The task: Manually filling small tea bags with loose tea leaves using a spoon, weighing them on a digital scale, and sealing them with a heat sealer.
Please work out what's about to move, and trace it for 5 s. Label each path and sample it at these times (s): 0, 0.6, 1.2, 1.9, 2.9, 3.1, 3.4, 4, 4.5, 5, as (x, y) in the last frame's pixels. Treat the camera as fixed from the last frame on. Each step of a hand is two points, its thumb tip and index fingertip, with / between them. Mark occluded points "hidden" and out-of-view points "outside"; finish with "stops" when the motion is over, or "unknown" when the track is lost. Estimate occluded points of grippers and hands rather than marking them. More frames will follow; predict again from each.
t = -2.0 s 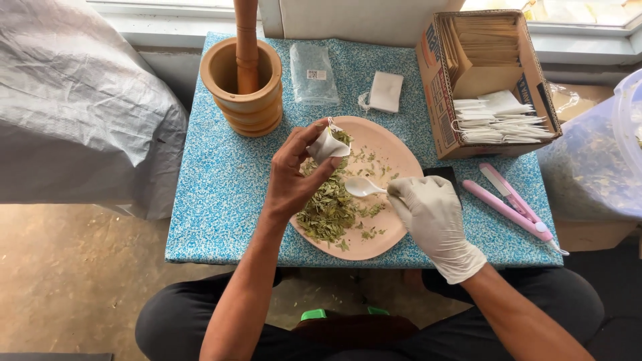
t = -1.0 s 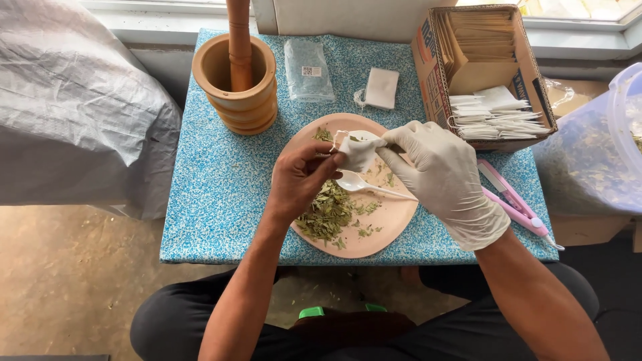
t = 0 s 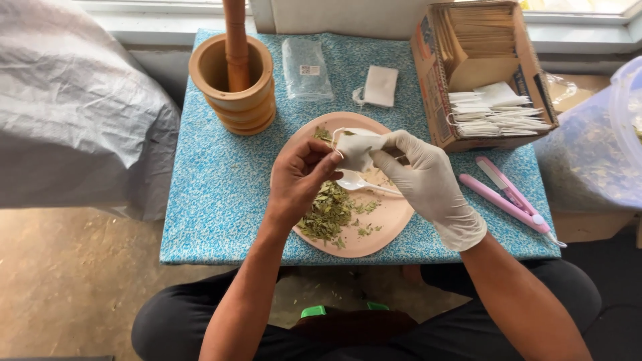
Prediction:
white drawstring tea bag: (356, 152) (345, 151) (354, 170) (347, 154) (452, 158) (438, 169) (441, 178) (441, 178) (441, 178) (427, 177)
pink plate with tea leaves: (343, 185) (343, 185) (343, 185) (343, 185) (306, 189) (301, 190) (311, 183) stops
left hand: (337, 156)/(335, 150) (347, 171)/(333, 133) (349, 185)/(347, 161) (344, 176)/(345, 146) (248, 179)/(243, 156) (243, 181)/(237, 157) (245, 176)/(243, 153) (258, 142)/(260, 130) (252, 134)/(247, 144) (212, 141)/(219, 155)
right hand: (367, 153)/(369, 150) (387, 150)/(381, 129) (366, 147)/(365, 143) (374, 176)/(377, 140) (476, 160)/(478, 164) (452, 174)/(457, 178) (476, 170)/(473, 149) (517, 107)/(507, 99) (467, 148)/(450, 142) (438, 170)/(424, 147)

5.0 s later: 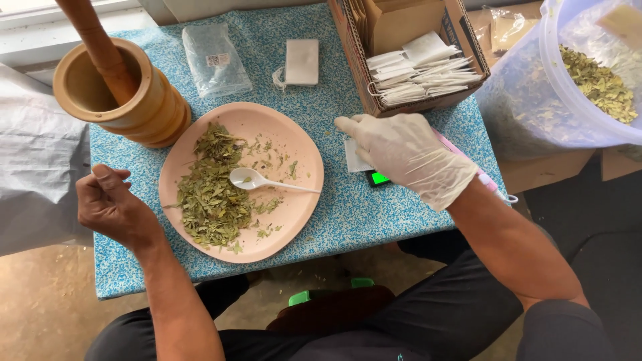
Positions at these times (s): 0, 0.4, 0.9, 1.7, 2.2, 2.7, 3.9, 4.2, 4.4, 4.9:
white drawstring tea bag: (355, 155) (338, 156) (304, 158) (273, 165) (264, 168) (276, 163) (291, 179) (288, 172) (256, 151) (258, 162)
left hand: (96, 169)/(119, 179) (84, 176)/(109, 184) (269, 196)/(284, 147) (268, 188)/(280, 166) (267, 184)/(275, 157) (257, 176)/(273, 172) (290, 197)/(288, 151) (286, 186)/(287, 162) (252, 170)/(253, 151) (253, 180)/(246, 170)
right hand: (365, 146)/(345, 124) (347, 145)/(323, 112) (312, 142)/(296, 64) (285, 163)/(270, 113) (278, 172)/(273, 158) (293, 167)/(283, 150) (289, 168)/(282, 176) (296, 165)/(278, 148) (305, 140)/(309, 127) (277, 173)/(272, 164)

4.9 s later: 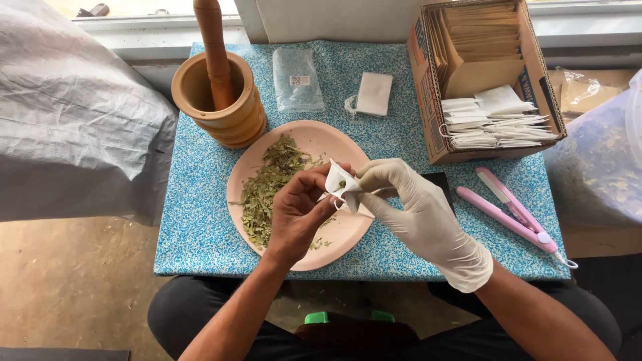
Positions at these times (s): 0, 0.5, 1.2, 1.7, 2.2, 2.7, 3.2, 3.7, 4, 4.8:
white drawstring tea bag: (342, 186) (336, 185) (330, 174) (241, 153) (290, 171) (303, 182) (306, 199) (314, 188) stops
white plastic spoon: (361, 214) (361, 214) (361, 214) (310, 194) (323, 153) (344, 165) (335, 193) (333, 187) (328, 190) (330, 191)
left hand: (336, 201)/(330, 190) (339, 194)/(343, 168) (326, 184)/(343, 174) (239, 163)/(243, 153) (277, 181)/(282, 163) (290, 190)/(292, 181) (291, 188)/(300, 184) (297, 202)/(301, 172) (296, 189)/(295, 181) (301, 195)/(300, 186)
right hand: (359, 198)/(357, 189) (358, 199)/(359, 183) (358, 185)/(364, 156) (337, 206)/(334, 194) (381, 158)/(365, 152) (397, 167)/(384, 155) (387, 193)/(366, 180) (378, 189)/(361, 176) (373, 193)/(354, 180) (365, 195)/(347, 183)

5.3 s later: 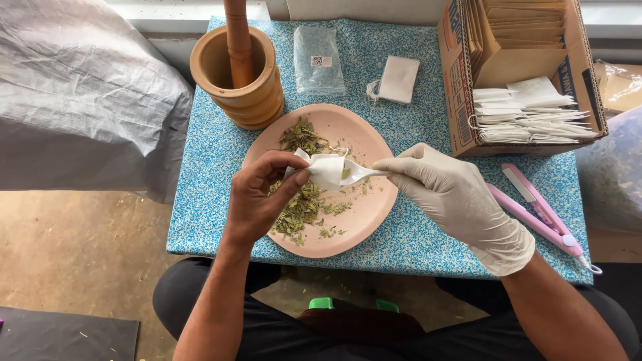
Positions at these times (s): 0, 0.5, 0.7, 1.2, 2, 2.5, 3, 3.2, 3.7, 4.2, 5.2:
white drawstring tea bag: (323, 169) (280, 150) (297, 156) (308, 165) (331, 182) (332, 177) (307, 165) (290, 155) (309, 157) (366, 188) (461, 184)
white plastic spoon: (360, 172) (356, 170) (353, 170) (373, 171) (361, 185) (358, 179) (358, 167) (360, 170) (349, 180) (348, 196) (348, 196)
left hand: (307, 177)/(306, 165) (264, 162)/(261, 152) (282, 169)/(279, 157) (288, 175)/(288, 158) (311, 186)/(316, 163) (317, 184)/(316, 173) (291, 175)/(289, 162) (272, 166)/(270, 157) (294, 171)/(285, 156) (346, 193)/(350, 174) (257, 170)/(258, 156)
right hand: (388, 180)/(374, 164) (389, 168)/(375, 169) (385, 168)/(380, 171) (415, 179)/(401, 160) (384, 191)/(370, 176) (381, 188)/(364, 172) (394, 178)/(379, 161) (392, 177)/(381, 161) (379, 185)/(368, 177) (411, 200)/(429, 148) (491, 183)/(508, 149)

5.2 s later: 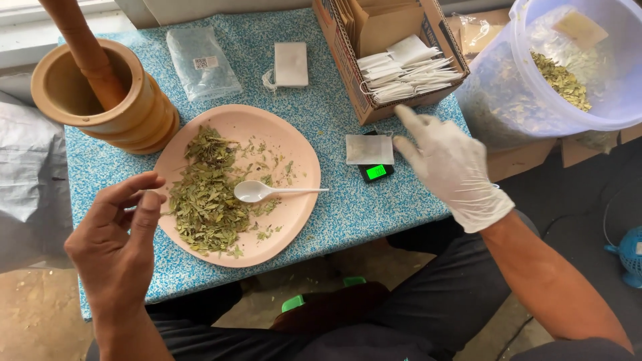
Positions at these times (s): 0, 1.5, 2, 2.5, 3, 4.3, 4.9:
white drawstring tea bag: (369, 149) (369, 149) (369, 149) (374, 145) (385, 137) (379, 155) (382, 155)
left hand: (156, 193)/(152, 178) (148, 197)/(141, 177) (152, 196)/(142, 176) (133, 197)/(121, 176) (135, 200)/(124, 179) (140, 205)/(127, 187) (136, 207)/(123, 188)
right hand: (396, 140)/(400, 105) (401, 146)/(413, 165) (404, 140)/(406, 144) (388, 149)/(401, 164) (412, 130)/(409, 134) (414, 171)/(406, 128) (412, 148)/(405, 144)

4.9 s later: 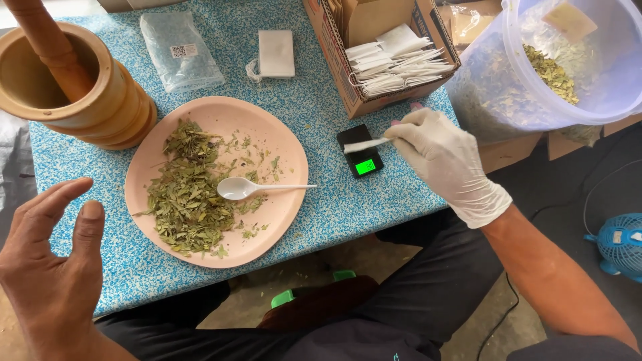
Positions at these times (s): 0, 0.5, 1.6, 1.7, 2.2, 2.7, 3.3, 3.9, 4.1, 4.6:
white drawstring tea bag: (365, 144) (362, 146) (363, 146) (363, 146) (363, 146) (378, 136) (364, 133) (365, 133) (362, 132) (256, 170)
left hand: (98, 201)/(82, 180) (96, 201)/(82, 180) (82, 206)/(64, 187) (81, 206)/(65, 188) (83, 206)/(67, 187) (94, 202)/(82, 182) (91, 203)/(79, 184) (91, 202)/(79, 185) (109, 198)/(94, 179) (257, 207)/(253, 160)
right hand: (395, 137)/(388, 133) (390, 136)/(380, 132) (382, 147)/(398, 102) (388, 137)/(401, 101) (388, 145)/(393, 98) (402, 122)/(385, 90) (384, 127)/(365, 89) (386, 126)/(368, 87) (382, 125)/(365, 87) (280, 163)/(260, 85)

